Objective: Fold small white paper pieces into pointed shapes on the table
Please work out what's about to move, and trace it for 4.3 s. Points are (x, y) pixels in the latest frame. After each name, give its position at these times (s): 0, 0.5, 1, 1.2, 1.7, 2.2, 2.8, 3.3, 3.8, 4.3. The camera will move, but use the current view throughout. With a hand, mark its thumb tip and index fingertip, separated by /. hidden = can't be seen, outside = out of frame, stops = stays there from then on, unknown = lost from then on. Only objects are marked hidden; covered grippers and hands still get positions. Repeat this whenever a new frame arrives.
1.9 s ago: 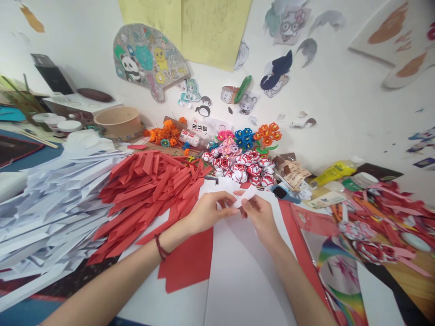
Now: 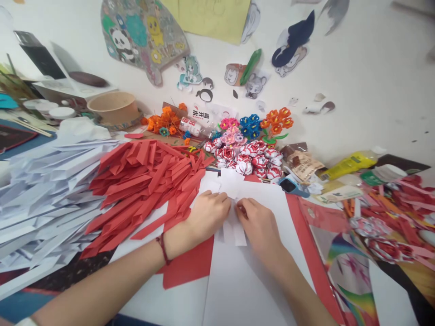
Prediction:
left hand: (227, 205)/(224, 211) (227, 207)/(225, 209) (225, 208)/(226, 208) (224, 210)/(227, 208) (223, 212)/(227, 208) (222, 213)/(226, 209) (221, 212)/(228, 207) (221, 217)/(228, 209) (218, 220)/(223, 218) (218, 220)/(223, 219)
right hand: (241, 207)/(238, 211) (241, 211)/(233, 205) (243, 212)/(234, 207) (243, 213)/(234, 206) (245, 215)/(233, 205) (244, 216)/(234, 205) stops

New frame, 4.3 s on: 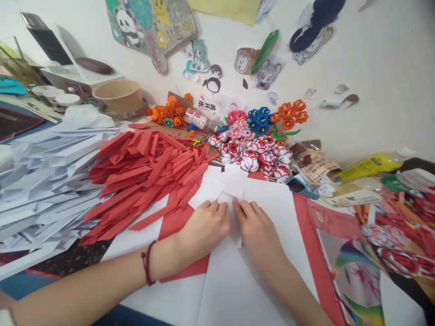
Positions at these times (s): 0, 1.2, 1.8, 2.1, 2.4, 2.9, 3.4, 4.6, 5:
small folded white paper: (233, 227) (235, 227) (234, 227) (232, 229) (245, 194) (234, 222) (230, 228) (230, 232) (229, 233)
left hand: (219, 217)/(224, 216) (218, 215)/(232, 201) (224, 205)/(220, 209) (229, 205)/(226, 207) (232, 201)/(226, 198) (226, 208)/(221, 213) (227, 207)/(225, 208) (226, 211)/(227, 213) (225, 215)/(227, 214)
right hand: (245, 218)/(234, 202) (253, 223)/(241, 207) (253, 220)/(241, 207) (243, 207)/(244, 213) (266, 199)/(264, 209) (240, 208)/(239, 209) (242, 210)/(246, 223) (244, 213)/(238, 219) (242, 216)/(235, 216)

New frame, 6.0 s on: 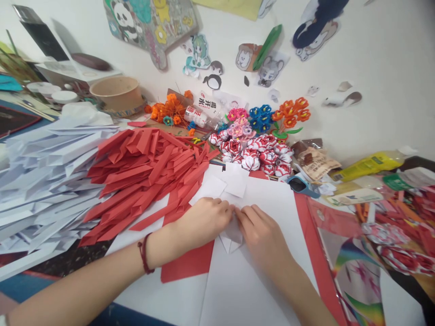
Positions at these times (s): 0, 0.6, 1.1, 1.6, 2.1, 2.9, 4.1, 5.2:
left hand: (227, 216)/(228, 216) (225, 213)/(228, 211) (225, 212)/(228, 212) (224, 212)/(229, 211) (224, 214)/(231, 211) (218, 216)/(230, 209) (215, 217)/(225, 214) (219, 216)/(228, 212)
right hand: (242, 217)/(236, 217) (241, 220)/(235, 217) (241, 221)/(233, 217) (240, 221)/(232, 218) (241, 220)/(234, 209) (249, 220)/(235, 206) (248, 222)/(235, 207) (254, 226)/(240, 214)

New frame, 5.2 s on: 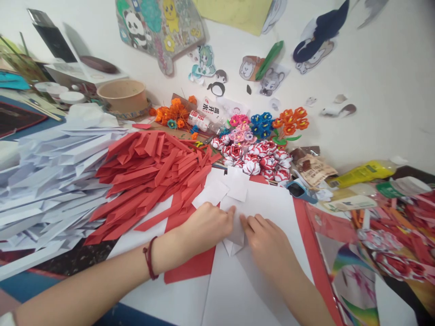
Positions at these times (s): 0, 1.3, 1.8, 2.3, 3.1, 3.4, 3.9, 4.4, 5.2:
small folded white paper: (234, 235) (240, 208) (238, 209) (237, 204) (236, 206) (237, 208) (236, 212) stops
left hand: (221, 219)/(230, 215) (237, 209)/(233, 203) (229, 202)/(228, 202) (226, 204)/(232, 201) (230, 199)/(234, 200) (231, 199)/(237, 203) (232, 207)/(231, 208) (232, 211)/(226, 212) (232, 210)/(226, 213)
right hand: (255, 229)/(241, 217) (257, 210)/(259, 222) (253, 209)/(253, 220) (248, 210)/(245, 209) (251, 208)/(244, 203) (254, 210)/(243, 204) (250, 213)/(240, 205) (248, 216)/(239, 207) (246, 217)/(238, 215)

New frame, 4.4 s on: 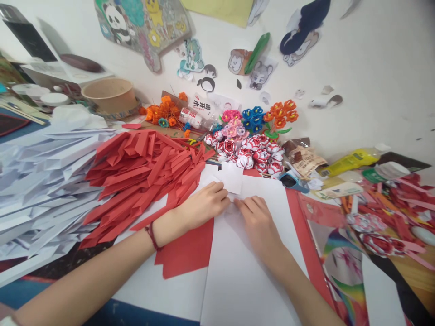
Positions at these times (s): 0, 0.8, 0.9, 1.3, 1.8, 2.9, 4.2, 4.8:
left hand: (226, 205)/(221, 207) (226, 204)/(221, 208) (227, 205)/(221, 209) (220, 204)/(221, 207) (218, 199)/(223, 199) (218, 204)/(218, 207) (218, 199)/(216, 199) (218, 198)/(216, 200)
right hand: (242, 209)/(233, 201) (241, 210)/(233, 208) (241, 210)/(233, 208) (245, 207)/(234, 202) (244, 210)/(236, 201) (243, 213)/(241, 213) (241, 206)/(242, 209) (241, 206)/(242, 209)

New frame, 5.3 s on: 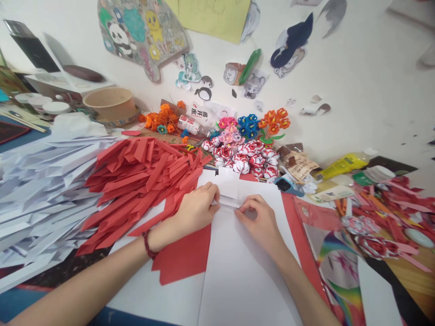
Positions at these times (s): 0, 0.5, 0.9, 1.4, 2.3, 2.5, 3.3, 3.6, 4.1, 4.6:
left hand: (216, 204)/(216, 202) (215, 208)/(233, 212) (206, 205)/(224, 212) (201, 204)/(220, 211) (213, 200)/(223, 205) (224, 205)/(225, 202) (226, 211)/(223, 207) (222, 207)/(221, 209) (224, 213)/(219, 216) (222, 213)/(219, 215)
right hand: (240, 210)/(242, 213) (241, 212)/(242, 207) (243, 213)/(242, 208) (244, 213)/(241, 209) (245, 213)/(242, 206) (245, 213)/(239, 204) (239, 213)/(237, 211) (242, 212)/(237, 213) (244, 218)/(239, 225) (238, 218)/(235, 217)

